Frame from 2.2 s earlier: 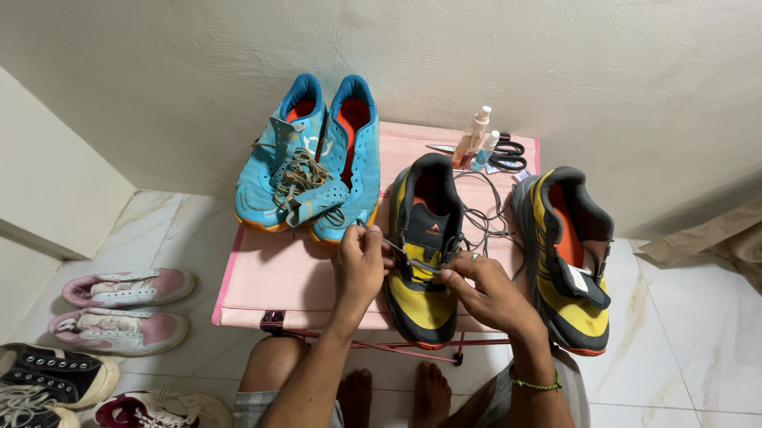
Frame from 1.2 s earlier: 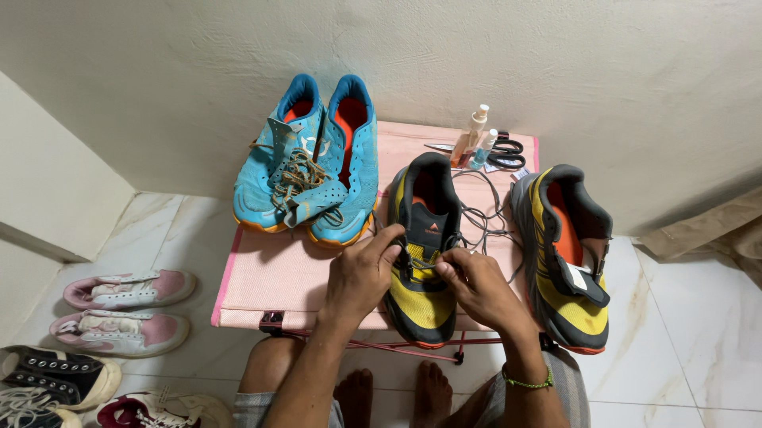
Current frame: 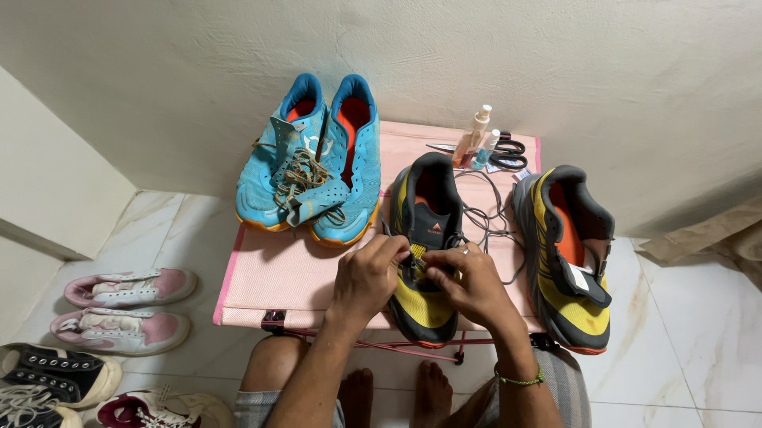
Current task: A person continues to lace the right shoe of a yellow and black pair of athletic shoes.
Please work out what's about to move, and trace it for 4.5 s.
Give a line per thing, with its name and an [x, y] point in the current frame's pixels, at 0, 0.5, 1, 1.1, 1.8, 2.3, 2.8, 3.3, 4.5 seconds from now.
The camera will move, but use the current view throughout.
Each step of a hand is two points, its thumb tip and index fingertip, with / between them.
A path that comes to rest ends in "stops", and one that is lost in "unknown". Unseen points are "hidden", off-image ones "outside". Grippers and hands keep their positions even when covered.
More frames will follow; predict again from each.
left hand: [411, 251]/[405, 251] [411, 249]/[416, 241] [391, 234]/[390, 238] [389, 235]/[388, 238] [394, 241]/[395, 232] [389, 238]/[390, 232] [384, 234]/[383, 231] [404, 240]/[399, 232] [382, 235]/[383, 236]
right hand: [430, 272]/[425, 262] [432, 264]/[427, 266] [430, 267]/[426, 264] [434, 265]/[428, 266] [448, 254]/[439, 253] [448, 261]/[447, 256] [450, 251]/[441, 255] [439, 283]/[437, 271] [443, 271]/[440, 267]

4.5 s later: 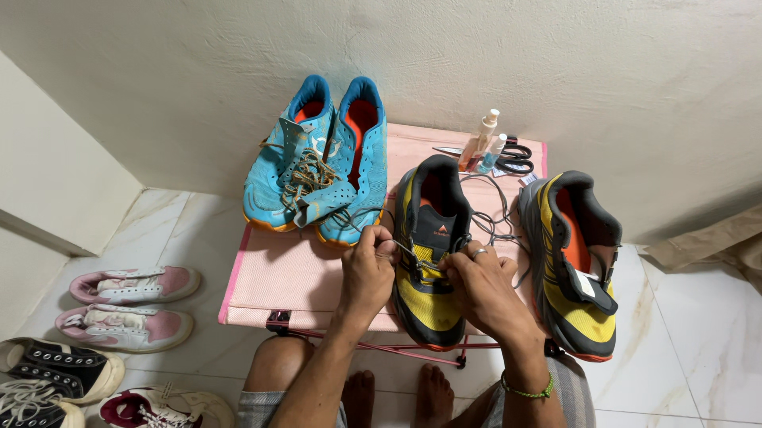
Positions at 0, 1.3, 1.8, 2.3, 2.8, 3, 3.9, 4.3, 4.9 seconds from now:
gray shoelace: [427, 266] [450, 265] [453, 263] [447, 264] [443, 267] [440, 265] [430, 267] [433, 268] [427, 266]
left hand: [387, 238]/[388, 239] [434, 273]/[440, 267] [434, 271]/[441, 269] [433, 273]/[439, 276] [435, 267]/[439, 256] [435, 268]/[440, 251] [384, 243]/[386, 244] [405, 241]/[404, 238] [381, 236]/[383, 242]
right hand: [448, 275]/[445, 271] [471, 253]/[464, 252] [500, 238]/[490, 230] [466, 265]/[448, 251] [454, 279]/[451, 262] [453, 268]/[449, 261] [458, 274]/[451, 270] [468, 264]/[452, 255] [455, 256]/[456, 262]

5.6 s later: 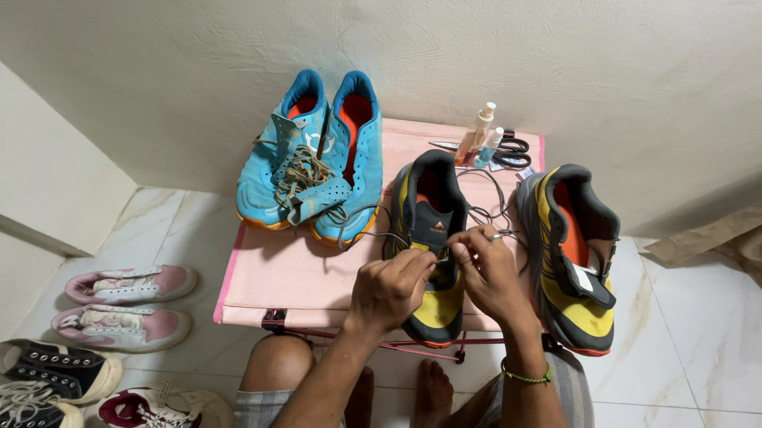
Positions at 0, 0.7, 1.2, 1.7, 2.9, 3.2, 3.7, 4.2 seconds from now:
gray shoelace: [439, 259] [442, 255] [445, 254] [444, 258] [437, 257] [426, 260] stops
left hand: [433, 264]/[435, 259] [434, 262]/[437, 257] [431, 259]/[434, 254] [425, 257]/[432, 258] [433, 262]/[435, 252] [401, 240]/[411, 230] [394, 240]/[392, 238] [387, 232]/[390, 226]
right hand: [456, 244]/[451, 245] [459, 246]/[450, 243] [477, 248]/[467, 244] [464, 251]/[465, 245] [446, 259]/[447, 246] [447, 251]/[446, 253] [445, 252]/[446, 255] [437, 256]/[436, 254]

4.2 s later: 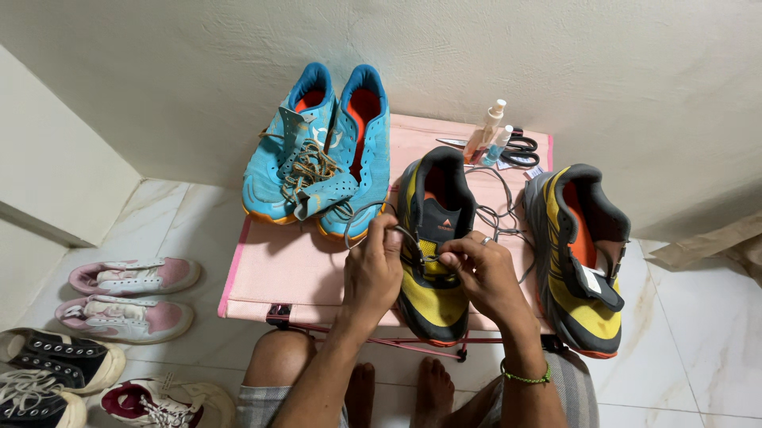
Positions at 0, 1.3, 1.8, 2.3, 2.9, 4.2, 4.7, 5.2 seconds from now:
gray shoelace: [427, 259] [433, 257] [441, 259] [447, 258] [447, 259] [442, 259] [429, 259] [428, 258]
left hand: [392, 230]/[395, 223] [412, 239]/[408, 234] [439, 250]/[433, 241] [442, 256]/[446, 246] [444, 264]/[446, 254] [413, 254]/[436, 239] [417, 250]/[417, 244] [405, 244]/[410, 245]
right hand: [442, 254]/[441, 253] [467, 248]/[457, 238] [457, 261]/[462, 257] [454, 265]/[459, 252] [457, 263]/[457, 263] [460, 268]/[462, 260] [441, 267]/[438, 255] [450, 258]/[440, 256]

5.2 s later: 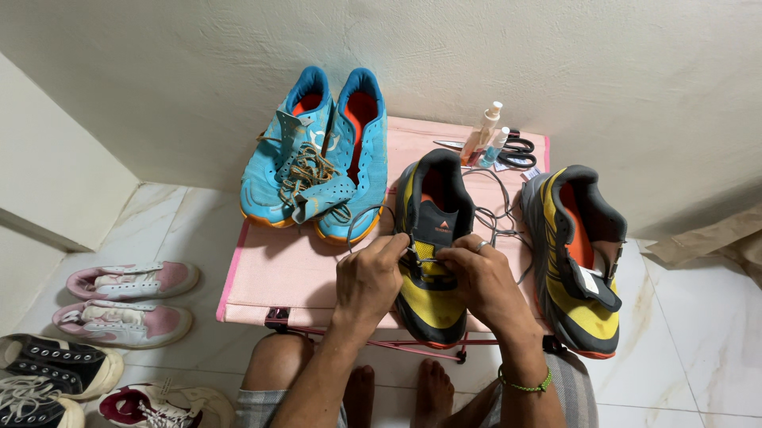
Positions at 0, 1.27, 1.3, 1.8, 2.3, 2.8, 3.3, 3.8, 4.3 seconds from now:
gray shoelace: [426, 260] [431, 271] [433, 271] [448, 268] [446, 268] [448, 267] [445, 264] [437, 262] [445, 261]
left hand: [403, 246]/[408, 248] [411, 240]/[404, 232] [415, 241]/[406, 233] [437, 276]/[434, 272] [439, 262]/[432, 264] [439, 264]/[439, 259] [443, 263]/[437, 265] [437, 259]/[440, 248] [442, 264]/[437, 264]
right hand: [448, 260]/[438, 259] [461, 275]/[459, 265] [460, 275]/[459, 265] [471, 259]/[476, 256] [464, 269]/[467, 264] [462, 269]/[464, 268] [456, 270]/[456, 262] [448, 269]/[444, 262] [455, 265]/[447, 260]

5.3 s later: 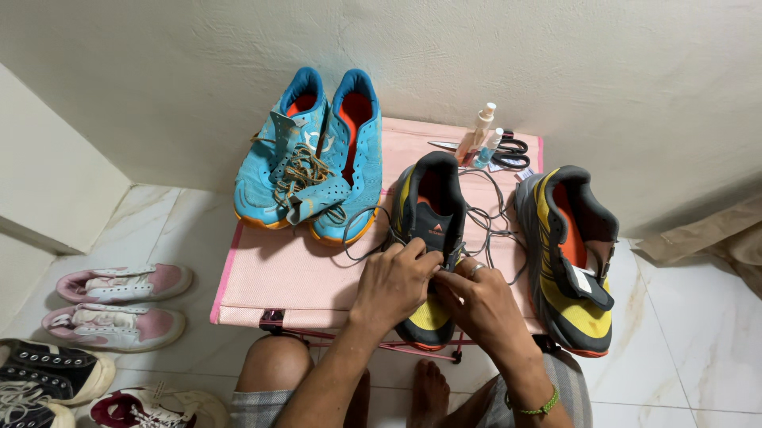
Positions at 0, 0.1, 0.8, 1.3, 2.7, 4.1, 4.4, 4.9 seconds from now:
gray shoelace: [443, 265] [443, 265] [449, 266] [444, 267] [423, 267] [438, 265] [427, 265] [426, 264]
left hand: [432, 263]/[437, 263] [437, 264]/[432, 265] [430, 260]/[441, 263] [439, 262]/[430, 268] [408, 238]/[404, 243] [416, 260]/[424, 253] [410, 261]/[420, 256] [415, 264]/[424, 254]
right hand: [440, 286]/[436, 277] [443, 281]/[444, 279] [461, 272]/[457, 269] [440, 288]/[436, 283] [435, 274]/[439, 252] [477, 246]/[488, 242] [428, 277]/[431, 262] [442, 266]/[434, 264]

